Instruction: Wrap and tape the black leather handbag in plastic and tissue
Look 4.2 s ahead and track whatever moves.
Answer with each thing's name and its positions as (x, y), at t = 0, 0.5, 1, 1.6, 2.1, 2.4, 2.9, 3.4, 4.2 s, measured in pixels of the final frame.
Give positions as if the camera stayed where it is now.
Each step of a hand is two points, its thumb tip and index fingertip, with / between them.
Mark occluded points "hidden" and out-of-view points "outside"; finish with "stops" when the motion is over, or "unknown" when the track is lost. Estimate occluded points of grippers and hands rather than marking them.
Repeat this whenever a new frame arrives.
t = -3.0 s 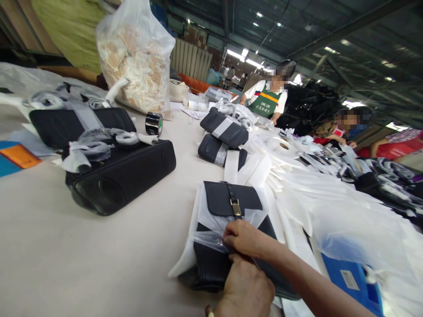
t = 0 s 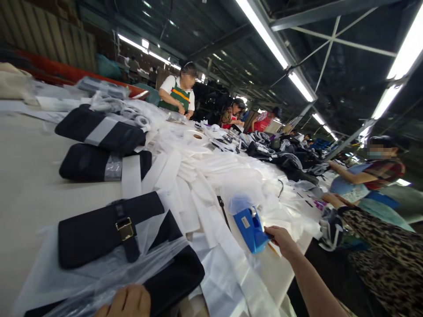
black leather handbag with gold buckle in plastic wrap: hidden hidden (130, 273) (120, 274) (120, 277) (121, 275) (113, 281) (119, 273) (95, 292)
small strip of clear tape: hidden (271, 242) (197, 253) (89, 301) (88, 302) (112, 289) hidden hidden hidden
right hand: (263, 225)/(265, 233) (269, 245)/(268, 251) (203, 258)/(205, 263) (85, 305)/(96, 309) (76, 311)/(113, 287) (110, 293)/(130, 276) (145, 264)/(149, 268) (159, 302)/(128, 288) outside

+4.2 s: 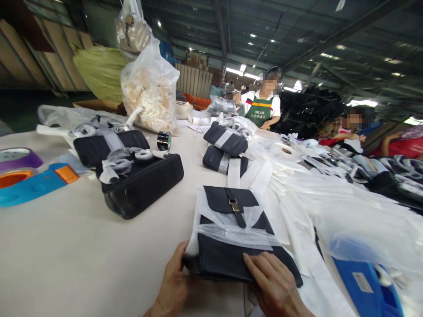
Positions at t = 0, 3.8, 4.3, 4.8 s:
black leather handbag with gold buckle in plastic wrap: (236, 236) (178, 217) (191, 214) (234, 231)
right hand: (257, 272)/(239, 256) (188, 223)/(184, 210) (230, 242)/(219, 207) (271, 284)/(270, 230)

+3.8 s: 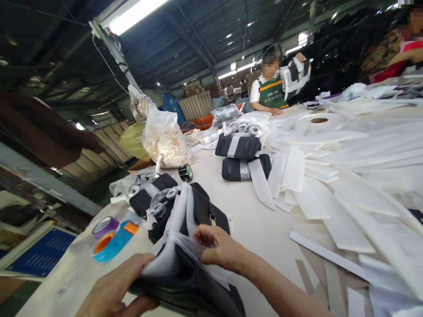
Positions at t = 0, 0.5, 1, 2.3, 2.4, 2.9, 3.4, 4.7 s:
black leather handbag with gold buckle in plastic wrap: (192, 255) (190, 255) (263, 255) (246, 269) (245, 265) (247, 269) (246, 271) (243, 270)
right hand: (203, 260)/(196, 247) (227, 284)/(215, 240) outside/(312, 244) (308, 316)/(300, 273) (303, 307)/(296, 271) (297, 295)/(295, 272) (289, 277)/(292, 264) (276, 263)/(275, 250)

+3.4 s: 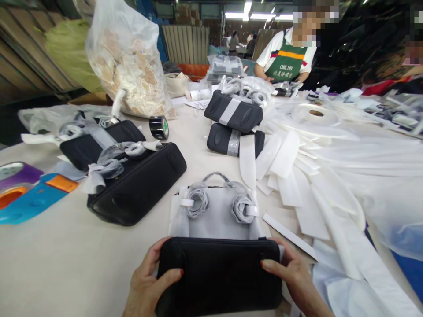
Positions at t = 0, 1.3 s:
right hand: (263, 259)/(263, 243) (259, 251)/(254, 233)

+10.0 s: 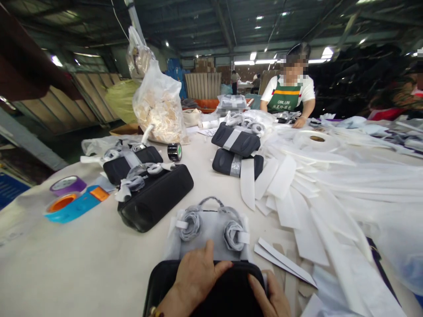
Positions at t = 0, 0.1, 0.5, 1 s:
black leather handbag with gold buckle in plastic wrap: (208, 262) (207, 267) (208, 272) (208, 271)
left hand: (225, 267)/(211, 253) (224, 260)/(210, 250) (224, 256)/(211, 252) (219, 213)/(219, 209)

